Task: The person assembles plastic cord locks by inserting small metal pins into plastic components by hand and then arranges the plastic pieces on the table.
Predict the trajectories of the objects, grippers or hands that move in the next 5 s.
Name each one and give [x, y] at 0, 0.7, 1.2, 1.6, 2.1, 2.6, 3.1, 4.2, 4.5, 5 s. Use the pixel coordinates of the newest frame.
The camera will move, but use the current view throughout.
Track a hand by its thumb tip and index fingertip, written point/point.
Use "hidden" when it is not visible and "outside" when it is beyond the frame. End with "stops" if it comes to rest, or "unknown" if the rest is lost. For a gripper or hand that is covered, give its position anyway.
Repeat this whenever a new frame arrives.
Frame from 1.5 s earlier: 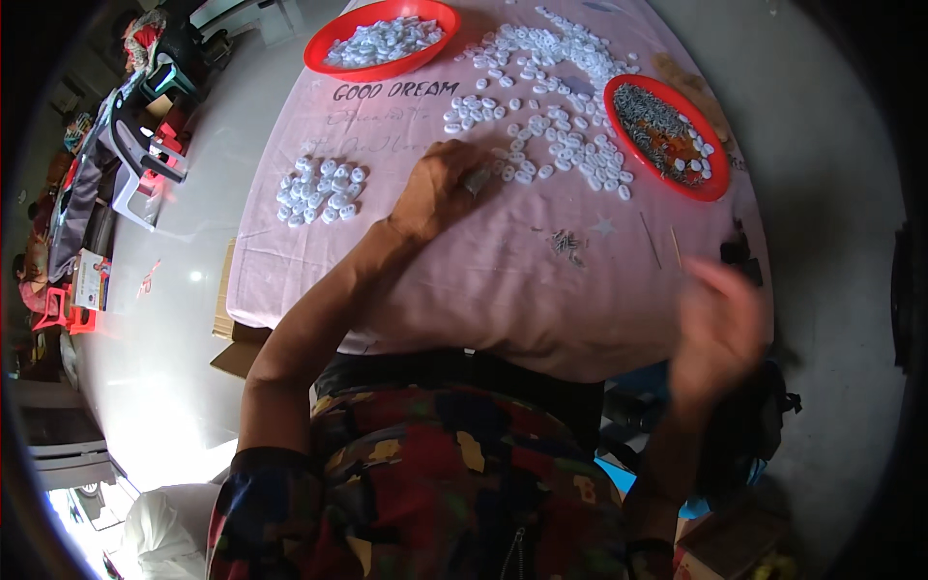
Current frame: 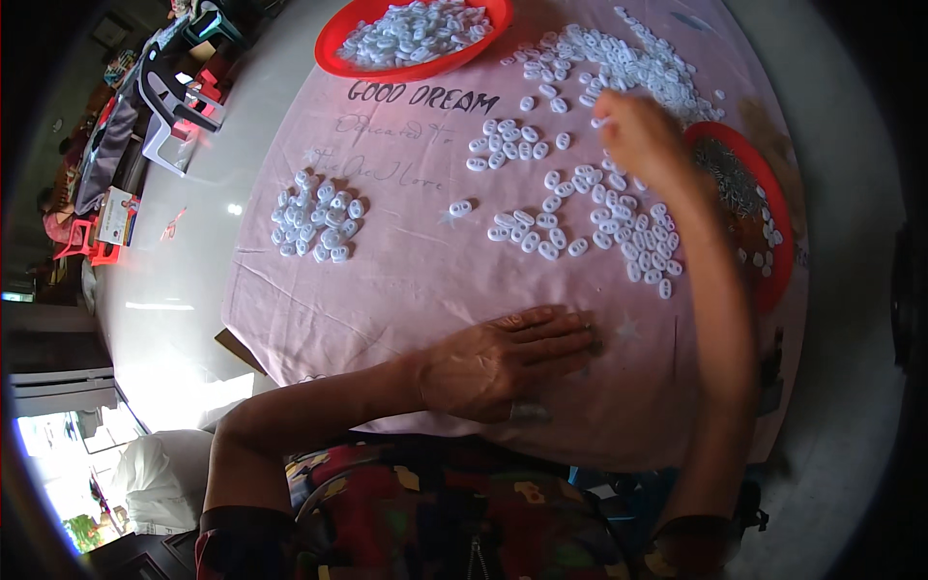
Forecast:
white oval plastic cord lock piece: hidden hidden hidden hidden [543, 257] [527, 255] [512, 253] stops
left hand: [538, 407]/[583, 349] [536, 414]/[588, 356] [547, 426]/[586, 361] [545, 416]/[586, 357] [516, 390]/[576, 367] [452, 323]/[512, 299] [463, 421]/[497, 399] [479, 270]/[490, 248] [471, 279]/[480, 261] [451, 270]/[462, 262]
right hand: [611, 118]/[607, 109] [624, 130]/[615, 104] [628, 136]/[627, 129] [600, 178]/[603, 175] [532, 279]/[526, 267] [640, 136]/[642, 117] [571, 240]/[565, 224] [556, 296]/[548, 277] [545, 288]/[540, 273] [520, 319]/[514, 309]

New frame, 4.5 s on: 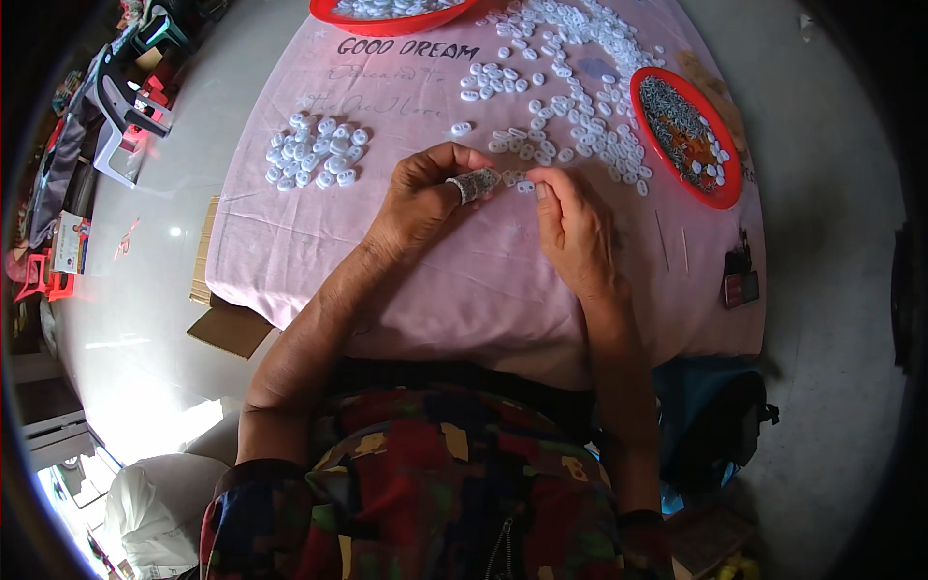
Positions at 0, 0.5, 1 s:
left hand: [482, 182]/[488, 166] [461, 178]/[469, 171] [477, 209]/[485, 195]
right hand: [547, 186]/[543, 172] [526, 219]/[521, 209] [536, 204]/[538, 199]

